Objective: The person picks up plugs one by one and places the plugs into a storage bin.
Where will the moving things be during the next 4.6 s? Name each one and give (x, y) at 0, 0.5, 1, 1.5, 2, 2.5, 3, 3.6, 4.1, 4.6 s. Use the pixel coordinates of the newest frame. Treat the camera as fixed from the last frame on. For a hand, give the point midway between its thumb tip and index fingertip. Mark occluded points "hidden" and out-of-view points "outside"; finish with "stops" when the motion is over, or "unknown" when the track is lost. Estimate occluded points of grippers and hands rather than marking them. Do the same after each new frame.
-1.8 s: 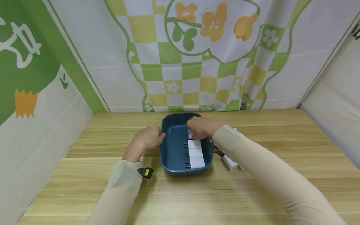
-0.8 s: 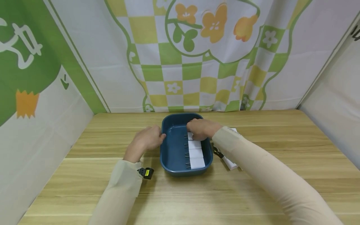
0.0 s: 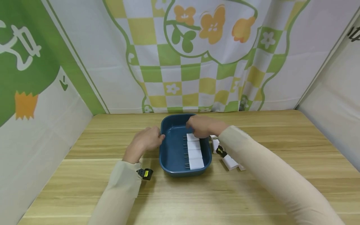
white plug: hidden hidden hidden hidden (259, 160) (259, 160) (259, 160) (260, 161) (262, 158) (256, 145)
right hand: (185, 129) (192, 125) (208, 126) (217, 131) (228, 132) (235, 138) (247, 158) (251, 162) (254, 158) (246, 147)

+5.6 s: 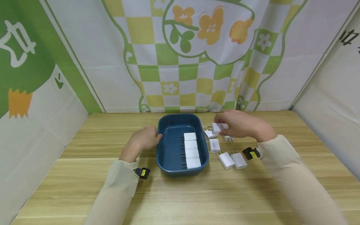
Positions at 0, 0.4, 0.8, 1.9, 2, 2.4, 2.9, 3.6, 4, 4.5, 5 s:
white plug: (219, 128) (203, 125) (191, 125) (187, 129) (186, 129) (186, 129) (186, 130) (186, 131) (189, 129) stops
right hand: (212, 129) (197, 125) (188, 127) (182, 127) (182, 127) (181, 128) (180, 127) (181, 127) (182, 127) (186, 127) (201, 128)

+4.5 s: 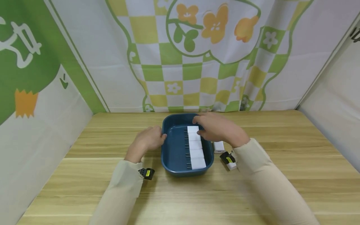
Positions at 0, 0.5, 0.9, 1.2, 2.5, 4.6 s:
white plug: (233, 132) (233, 132) (233, 132) (233, 132) (232, 132) (227, 123)
right hand: (190, 128) (205, 128) (210, 129) (215, 128) (227, 136) (221, 125)

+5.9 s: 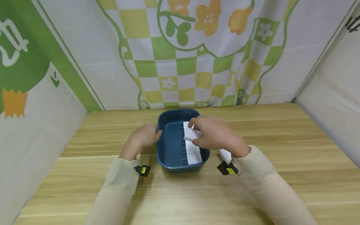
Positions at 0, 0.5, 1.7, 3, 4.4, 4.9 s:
white plug: (192, 134) (178, 148) (171, 161) (172, 161) stops
right hand: (186, 134) (173, 147) (169, 158) (169, 159) (184, 142) (204, 123)

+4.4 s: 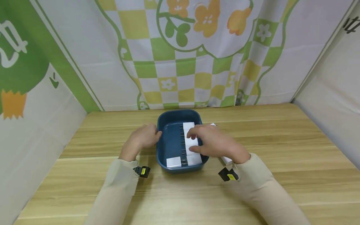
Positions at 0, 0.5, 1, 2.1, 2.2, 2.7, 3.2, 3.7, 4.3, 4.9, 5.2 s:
white plug: (213, 125) (213, 125) (211, 129) (216, 131) (219, 131) (224, 133) (226, 133) (226, 128) (219, 123) (204, 128) (192, 134)
right hand: (184, 143) (203, 124) (203, 126) (211, 132) (213, 133) (218, 131) (223, 133) (220, 127) (211, 122) (197, 127) (185, 134)

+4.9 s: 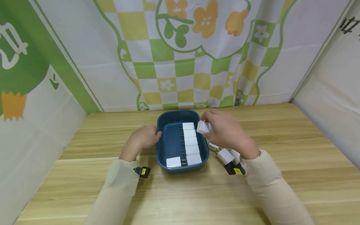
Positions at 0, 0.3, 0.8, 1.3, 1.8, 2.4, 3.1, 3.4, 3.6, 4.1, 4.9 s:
white plug: (204, 128) (191, 133) (176, 139) (169, 145) (168, 148) (169, 151) (169, 151) (169, 151) (169, 151) (170, 153) (173, 153)
right hand: (197, 127) (184, 134) (170, 139) (165, 145) (164, 149) (165, 150) (163, 150) (164, 150) (164, 150) (165, 150) (168, 143)

